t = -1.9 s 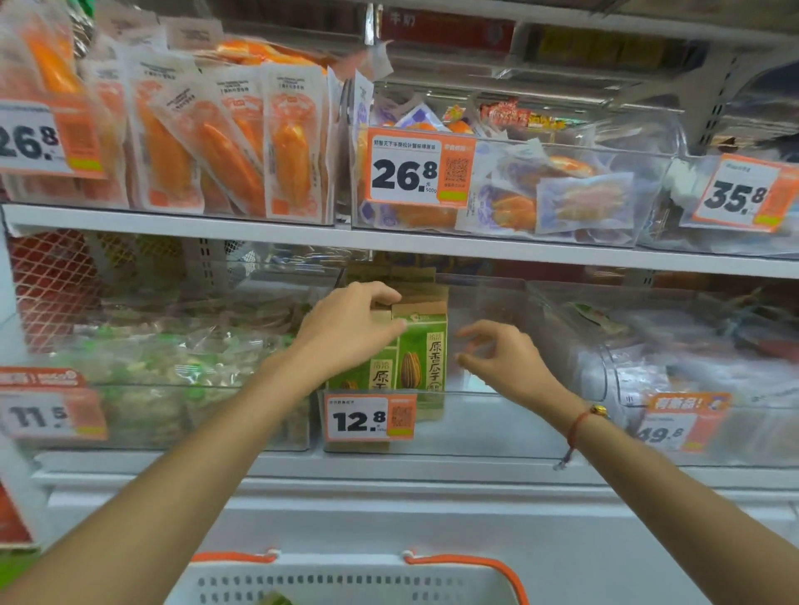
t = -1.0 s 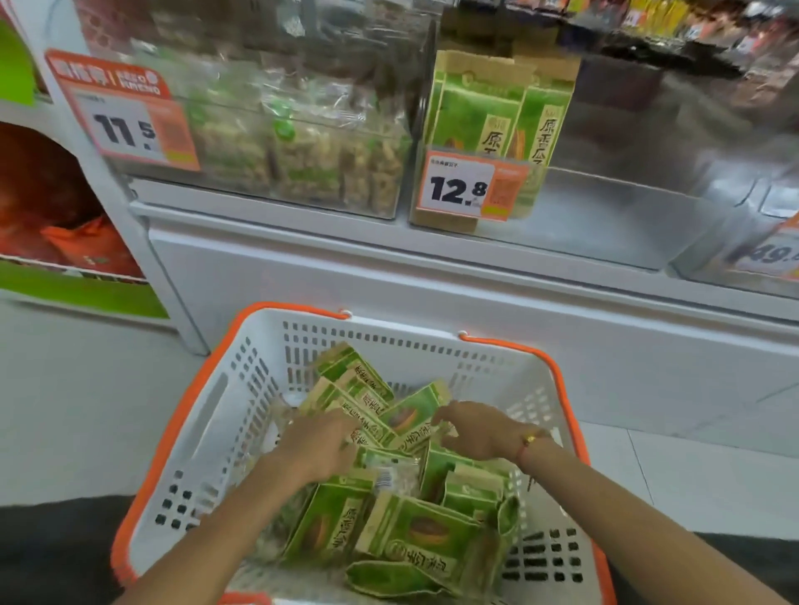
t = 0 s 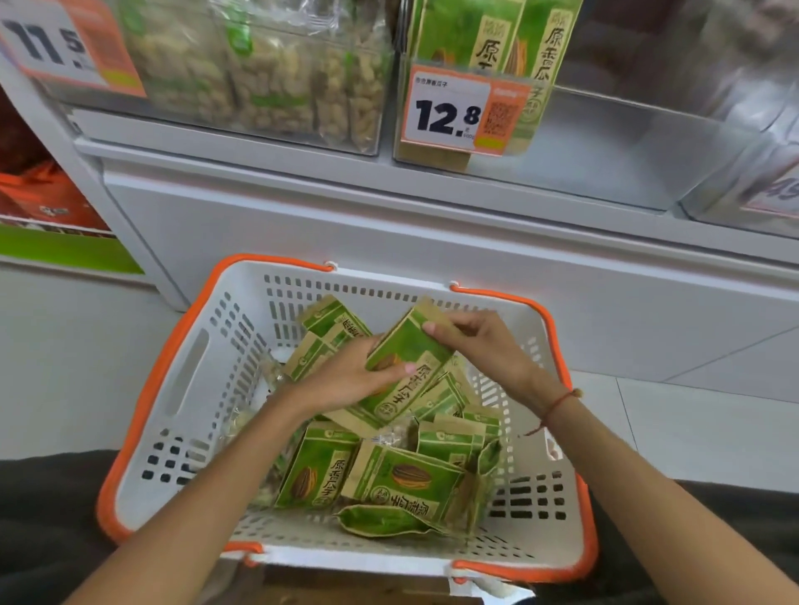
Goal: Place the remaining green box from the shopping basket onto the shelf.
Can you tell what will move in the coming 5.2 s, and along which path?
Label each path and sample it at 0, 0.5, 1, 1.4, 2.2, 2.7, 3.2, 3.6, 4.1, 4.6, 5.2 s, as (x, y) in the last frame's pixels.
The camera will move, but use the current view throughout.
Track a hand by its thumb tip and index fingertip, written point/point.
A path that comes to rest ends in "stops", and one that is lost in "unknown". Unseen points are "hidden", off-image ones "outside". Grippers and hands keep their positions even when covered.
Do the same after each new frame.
green sunflower seed pack: (395, 372) (338, 343) (366, 340) hidden hidden hidden hidden (562, 57) outside hidden hidden
green sunflower seed pack: (443, 399) (440, 426) (417, 365) (385, 358) (315, 332) (372, 323) (397, 298) outside outside hidden hidden
green sunflower seed pack: (406, 484) (406, 484) (406, 484) (406, 484) (419, 426) (407, 380) (434, 332) (655, 89) outside (559, 76) (537, 84)
left hand: (417, 367)/(417, 360) (333, 322)/(354, 324) (362, 320)/(345, 306) (397, 318)/(385, 310) (302, 301)/(318, 319) (365, 317)/(370, 318) (431, 315)/(420, 309) (619, 134)/(578, 61) outside (570, 21)/outside (545, 48)/outside
right hand: (427, 325)/(417, 334) (443, 412)/(452, 403) (416, 334)/(411, 322) (395, 312)/(395, 300) (430, 432)/(422, 417) (408, 356)/(395, 348) (432, 282)/(432, 216) (667, 73)/(590, 86) outside (573, 63)/(555, 58) (547, 65)/(568, 2)

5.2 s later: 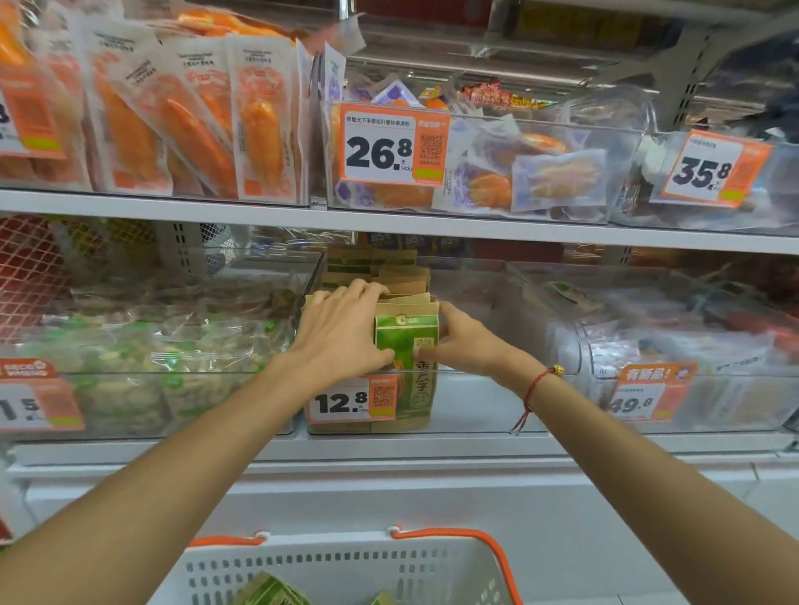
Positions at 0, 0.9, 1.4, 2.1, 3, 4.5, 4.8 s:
green sunflower seed pack: hidden outside outside outside hidden (472, 313) (570, 368)
green sunflower seed pack: hidden outside outside outside outside (465, 330) (527, 361)
green sunflower seed pack: outside outside outside outside outside (484, 421) (542, 311)
left hand: (401, 349)/(389, 281) outside outside outside outside (471, 420)/(461, 347) (503, 361)/(504, 266)
right hand: (409, 352)/(417, 309) outside outside outside outside (470, 436)/(461, 349) (523, 355)/(546, 285)

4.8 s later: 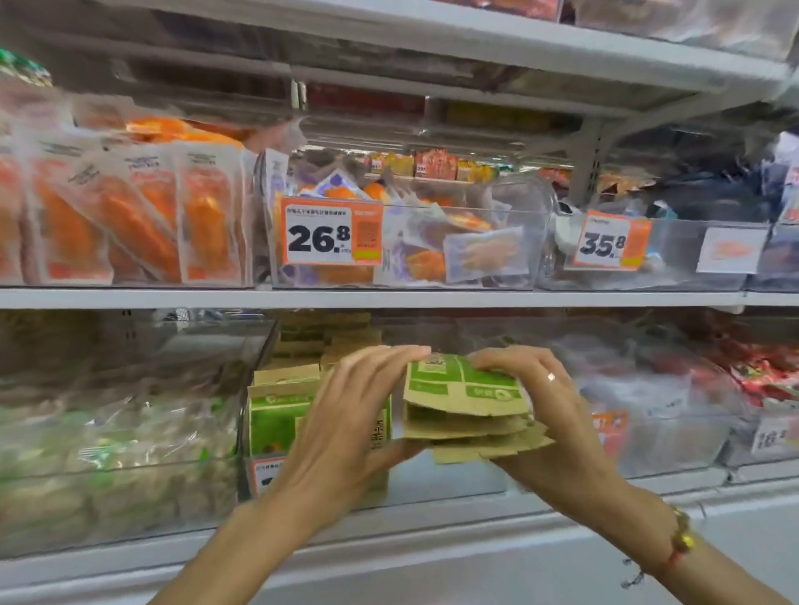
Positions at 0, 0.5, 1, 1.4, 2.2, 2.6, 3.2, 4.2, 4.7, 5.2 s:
green sunflower seed pack: (489, 445) (420, 340) hidden hidden hidden hidden hidden hidden hidden hidden
green sunflower seed pack: (468, 427) (421, 357) hidden hidden hidden hidden hidden hidden hidden hidden
green sunflower seed pack: (464, 389) (425, 373) (409, 360) (399, 361) (402, 351) (402, 355) hidden hidden hidden hidden
left hand: (436, 437)/(431, 345) (365, 382)/(342, 361) (365, 384)/(340, 363) (367, 383)/(343, 365) (365, 383)/(344, 364) (368, 386)/(347, 359) outside outside outside outside
right hand: (456, 428)/(469, 361) (417, 385)/(434, 346) (401, 367)/(410, 349) (383, 368)/(404, 351) (389, 368)/(417, 351) (410, 380)/(430, 356) outside outside outside outside

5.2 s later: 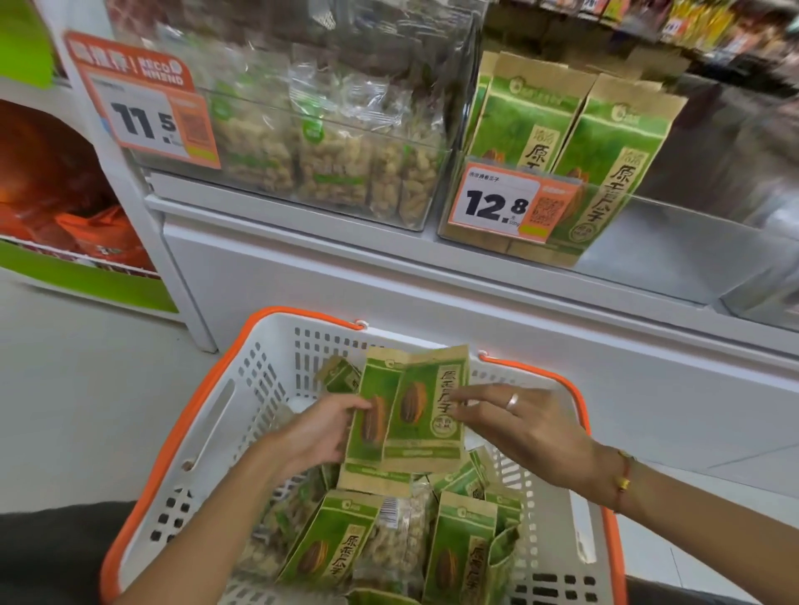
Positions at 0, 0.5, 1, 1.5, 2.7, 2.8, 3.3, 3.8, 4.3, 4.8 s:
green sunflower seed pack: (372, 418) hidden hidden hidden outside (771, 56) hidden hidden hidden hidden
green sunflower seed pack: (427, 409) (369, 405) (373, 404) hidden (731, 84) (708, 90) hidden hidden hidden hidden
green sunflower seed pack: (459, 546) (459, 547) (488, 478) (418, 402) (732, 120) (706, 126) (643, 155) (621, 147) (668, 138) (668, 138)
left hand: (380, 398)/(397, 401) (368, 381)/(375, 401) (375, 388)/(382, 395) (428, 358)/(407, 359) (722, 139)/(720, 33) (697, 141)/(689, 45) (710, 119)/(638, 54) (689, 143)/(647, 55) (666, 123)/(695, 59) (413, 427)/(407, 424)
right hand: (463, 418)/(451, 404) (462, 497)/(459, 469) (489, 445)/(486, 442) (426, 357)/(440, 326) (683, 153)/(757, 75) (663, 161)/(719, 87) (644, 170)/(642, 151) (612, 161)/(620, 149) (701, 165)/(722, 115) (499, 449)/(487, 430)

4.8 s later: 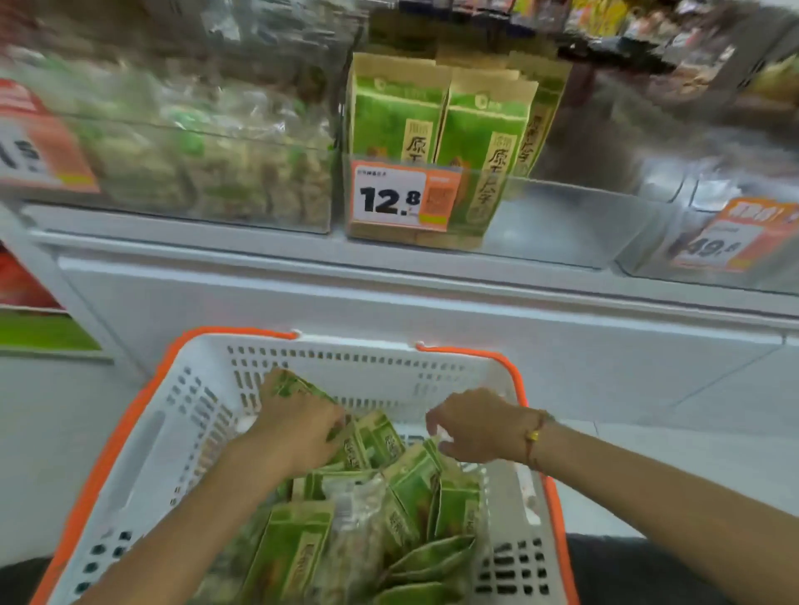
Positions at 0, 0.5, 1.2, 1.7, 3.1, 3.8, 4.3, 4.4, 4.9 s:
green sunflower seed pack: hidden (380, 470) (381, 443) (344, 419) hidden (324, 383) (507, 194) (588, 109) (616, 108)
green sunflower seed pack: (457, 505) (457, 505) (457, 505) (453, 513) (322, 409) (427, 306) (600, 135) (669, 67) (690, 34)
green sunflower seed pack: (431, 558) (431, 558) (431, 558) (431, 558) (426, 529) (372, 382) (517, 271) (576, 229) (669, 21)
left hand: (350, 427)/(346, 425) (348, 500)/(349, 465) (386, 440)/(388, 425) (350, 419)/(339, 394) (309, 391)/(329, 407) (319, 354)/(332, 353) (524, 274)/(482, 208) (586, 241)/(543, 132) (613, 106)/outside
right hand: (439, 433)/(428, 417) (415, 478)/(407, 456) (415, 394)/(412, 418) (453, 507)/(446, 482) (427, 518)/(429, 512) (385, 368)/(382, 364) (512, 302)/(482, 255) (562, 264)/(538, 185) (609, 125)/(683, 16)

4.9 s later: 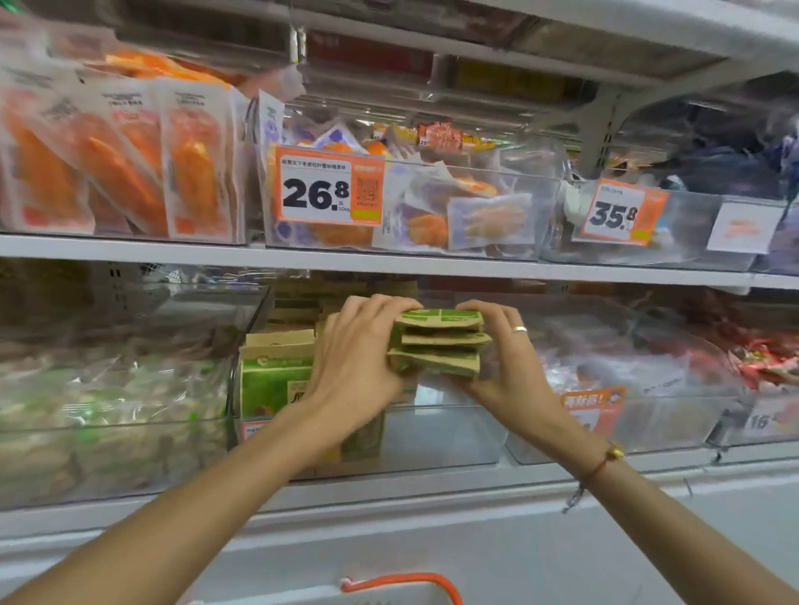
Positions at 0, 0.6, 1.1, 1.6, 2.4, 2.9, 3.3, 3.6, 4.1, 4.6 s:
green sunflower seed pack: (439, 321) (412, 380) (411, 385) (413, 401) stops
green sunflower seed pack: hidden hidden hidden hidden outside outside outside outside (292, 580) (453, 342)
left hand: (432, 362)/(427, 299) (408, 348)/(386, 299) (394, 346)/(386, 304) (403, 337)/(395, 299) outside outside outside outside (293, 549)/(305, 521) (441, 344)/(434, 327)
right hand: (436, 372)/(454, 309) (415, 390)/(408, 361) (424, 373)/(424, 351) (436, 368)/(446, 330) outside outside outside outside (326, 507)/(338, 440) (450, 359)/(458, 313)

